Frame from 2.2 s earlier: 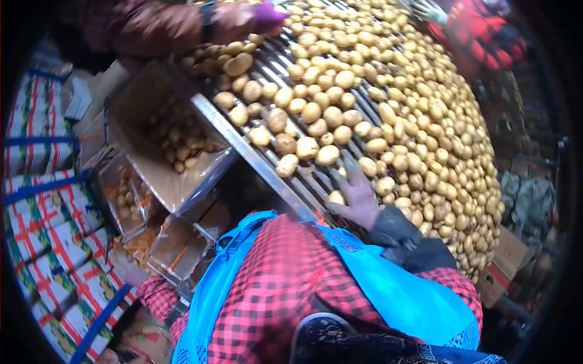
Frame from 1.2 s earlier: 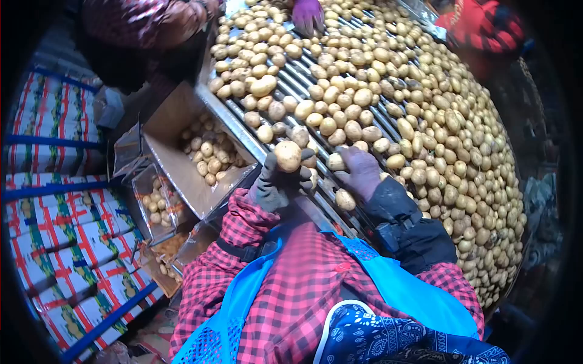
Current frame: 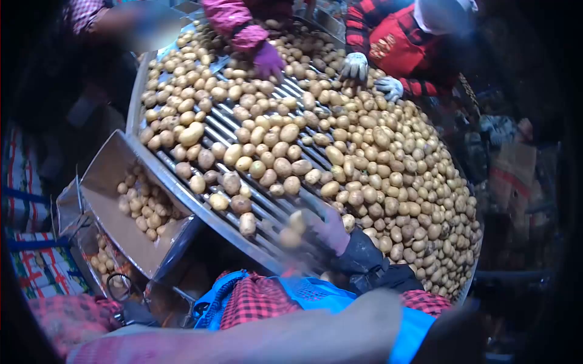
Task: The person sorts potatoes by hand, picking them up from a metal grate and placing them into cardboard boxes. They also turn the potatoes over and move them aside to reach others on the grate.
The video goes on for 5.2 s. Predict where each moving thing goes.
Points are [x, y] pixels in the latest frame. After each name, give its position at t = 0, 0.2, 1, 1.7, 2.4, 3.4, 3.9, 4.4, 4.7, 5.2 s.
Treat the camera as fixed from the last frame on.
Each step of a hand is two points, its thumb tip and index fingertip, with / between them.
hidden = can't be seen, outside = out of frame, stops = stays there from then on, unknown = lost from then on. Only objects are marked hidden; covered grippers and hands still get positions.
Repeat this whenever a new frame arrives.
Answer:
long yellow potato: hidden hidden hidden hidden [298, 150] [175, 247] [181, 249] [186, 222] [170, 228] [141, 251]
oval yellow potato: hidden hidden hidden hidden [287, 126] [156, 263] [109, 320] hidden hidden hidden
oval yellow potato: hidden hidden hidden hidden hidden [174, 282] [136, 336] hidden hidden hidden
left hand: [315, 352]/[343, 294] [172, 247]/[170, 181] [249, 121]/[244, 102] [231, 157]/[222, 144] [254, 161]/[254, 140] [154, 267]/[162, 244] [113, 338]/[105, 323] [127, 272]/[117, 255] [152, 222]/[165, 209] [126, 249]/[131, 239]
right hand: [299, 208]/[302, 190] [324, 161]/[334, 144] [294, 121]/[295, 102] [279, 132]/[274, 119] [296, 131]/[286, 124] [184, 257]/[167, 229] [154, 229]/[153, 234] [174, 186]/[166, 202] [186, 179]/[167, 193] [303, 169]/[280, 172]

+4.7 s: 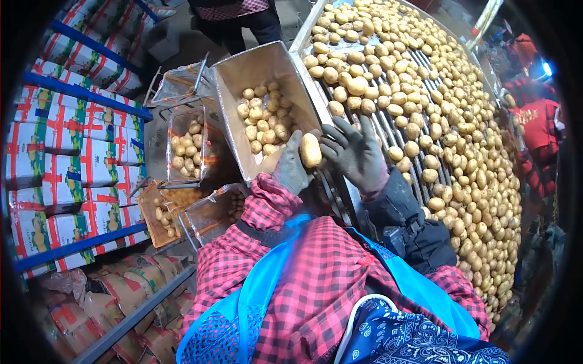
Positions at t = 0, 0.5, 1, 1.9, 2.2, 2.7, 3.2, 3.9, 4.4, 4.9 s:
long yellow potato: [311, 150] [259, 153] [242, 158] hidden hidden hidden hidden hidden hidden hidden
round pale potato: hidden hidden hidden hidden hidden [362, 94] [308, 90] hidden hidden hidden
left hand: [298, 134]/[316, 132] [246, 142]/[256, 137] [229, 148]/[236, 143] [388, 157]/[392, 135] [366, 99]/[371, 82] [348, 71]/[368, 67] [309, 73]/[317, 66] [390, 165]/[402, 144] [376, 168]/[385, 143] [375, 166]/[386, 144]
right hand: [368, 119]/[333, 119] [438, 176]/[419, 166] [442, 171]/[425, 163] [397, 113]/[409, 95] [399, 88]/[409, 76] [441, 175]/[440, 164] [445, 183]/[455, 170] [425, 119]/[437, 106] [488, 270]/[493, 270] [482, 175]/[493, 183]

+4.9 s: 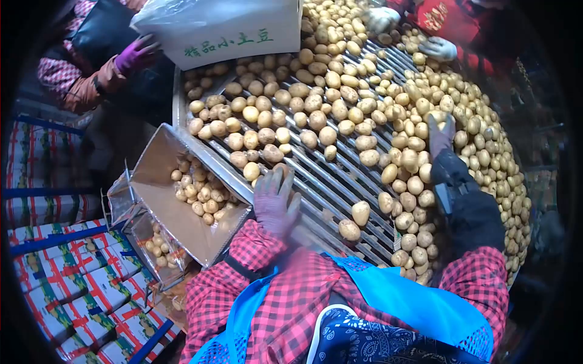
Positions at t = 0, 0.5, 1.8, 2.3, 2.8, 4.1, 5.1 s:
small yellow potato: hidden hidden [278, 202] [218, 259] [182, 292] hidden hidden
left hand: [297, 197]/[293, 172] [297, 160]/[289, 149] [268, 203]/[262, 180] [264, 248]/[259, 234] [184, 289]/[174, 283] [323, 122]/[312, 87] [254, 105]/[243, 98]
right hand: [430, 115]/[448, 113] [371, 180]/[386, 150] [283, 207]/[281, 200] [276, 218]/[266, 210] [307, 207]/[302, 199] [329, 108]/[340, 84] [399, 187]/[421, 171]

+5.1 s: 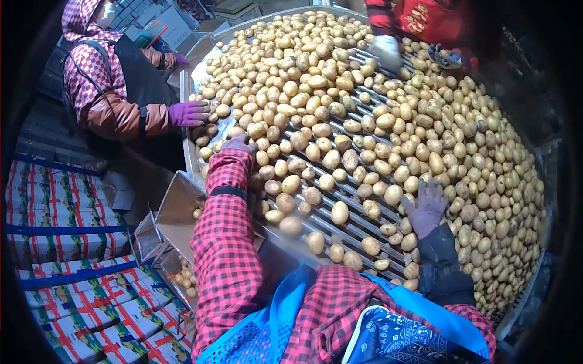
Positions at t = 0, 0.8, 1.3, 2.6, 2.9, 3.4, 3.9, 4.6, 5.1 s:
small oval potato: hidden [245, 163] [185, 262] hidden hidden hidden hidden hidden hidden
oblong yellow potato: hidden hidden [283, 175] [330, 231] [325, 247] [306, 263] [286, 277] [249, 283] [187, 275]
left hand: [256, 145]/[246, 138] [243, 170]/[244, 154] [180, 268]/[172, 244] [309, 229]/[308, 209] [322, 245]/[326, 226] [316, 268]/[322, 243] [279, 270]/[287, 251] [252, 290]/[237, 262] [188, 279]/[187, 271]
right hand: [403, 202]/[423, 181] [335, 145]/[338, 135] [287, 184]/[274, 165] [364, 230]/[358, 214] [331, 205]/[333, 174] [297, 153]/[307, 143] [286, 157]/[282, 134] [290, 209]/[278, 196] [302, 231]/[296, 208]

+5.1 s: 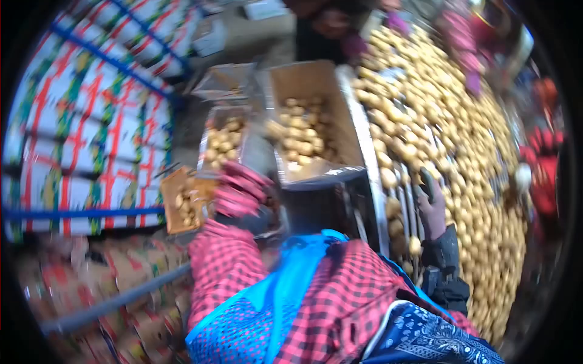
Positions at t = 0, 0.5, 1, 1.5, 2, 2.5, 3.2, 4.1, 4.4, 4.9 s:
large oval potato: hidden hidden hidden hidden hidden hidden hidden [431, 185] [406, 194] [374, 166]
left hand: [275, 133]/[277, 127] [394, 184]/[404, 166] [408, 155]/[415, 143] [309, 167]/[298, 147] [323, 159]/[316, 140] [396, 212]/[413, 191] [412, 197]/[427, 178] [423, 159]/[439, 171] [407, 166]/[428, 183] [371, 141]/[385, 141]
right hand: [414, 188]/[420, 170] [483, 308]/[488, 314] [443, 239]/[465, 241] [446, 235]/[459, 228] [426, 203]/[435, 189] [403, 223]/[419, 197] [429, 244]/[449, 238] [456, 213]/[459, 201] [451, 212]/[453, 200] [443, 225]/[451, 211]

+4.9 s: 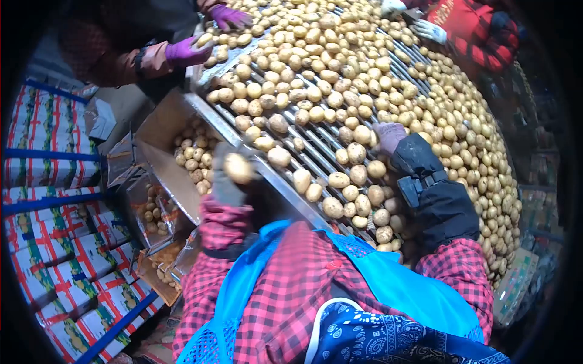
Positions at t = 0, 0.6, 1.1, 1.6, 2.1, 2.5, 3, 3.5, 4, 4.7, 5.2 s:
left hand: [217, 151]/[236, 136] [266, 191]/[274, 169] [158, 236]/[146, 232] [349, 122]/[341, 93] [304, 90]/[294, 70] [260, 77]/[251, 63] [266, 138]/[259, 115] [269, 135]/[259, 115] [307, 64]/[308, 60] [299, 63]/[299, 58] [273, 91]/[270, 77]
right hand: [375, 156]/[376, 135] [280, 194]/[275, 150] [388, 163]/[396, 146] [399, 124]/[415, 111] [352, 78]/[363, 62] [317, 88]/[318, 64] [457, 231]/[472, 225] [381, 145]/[398, 123] [313, 149]/[315, 121] [327, 151]/[328, 127] [372, 75]/[377, 65]

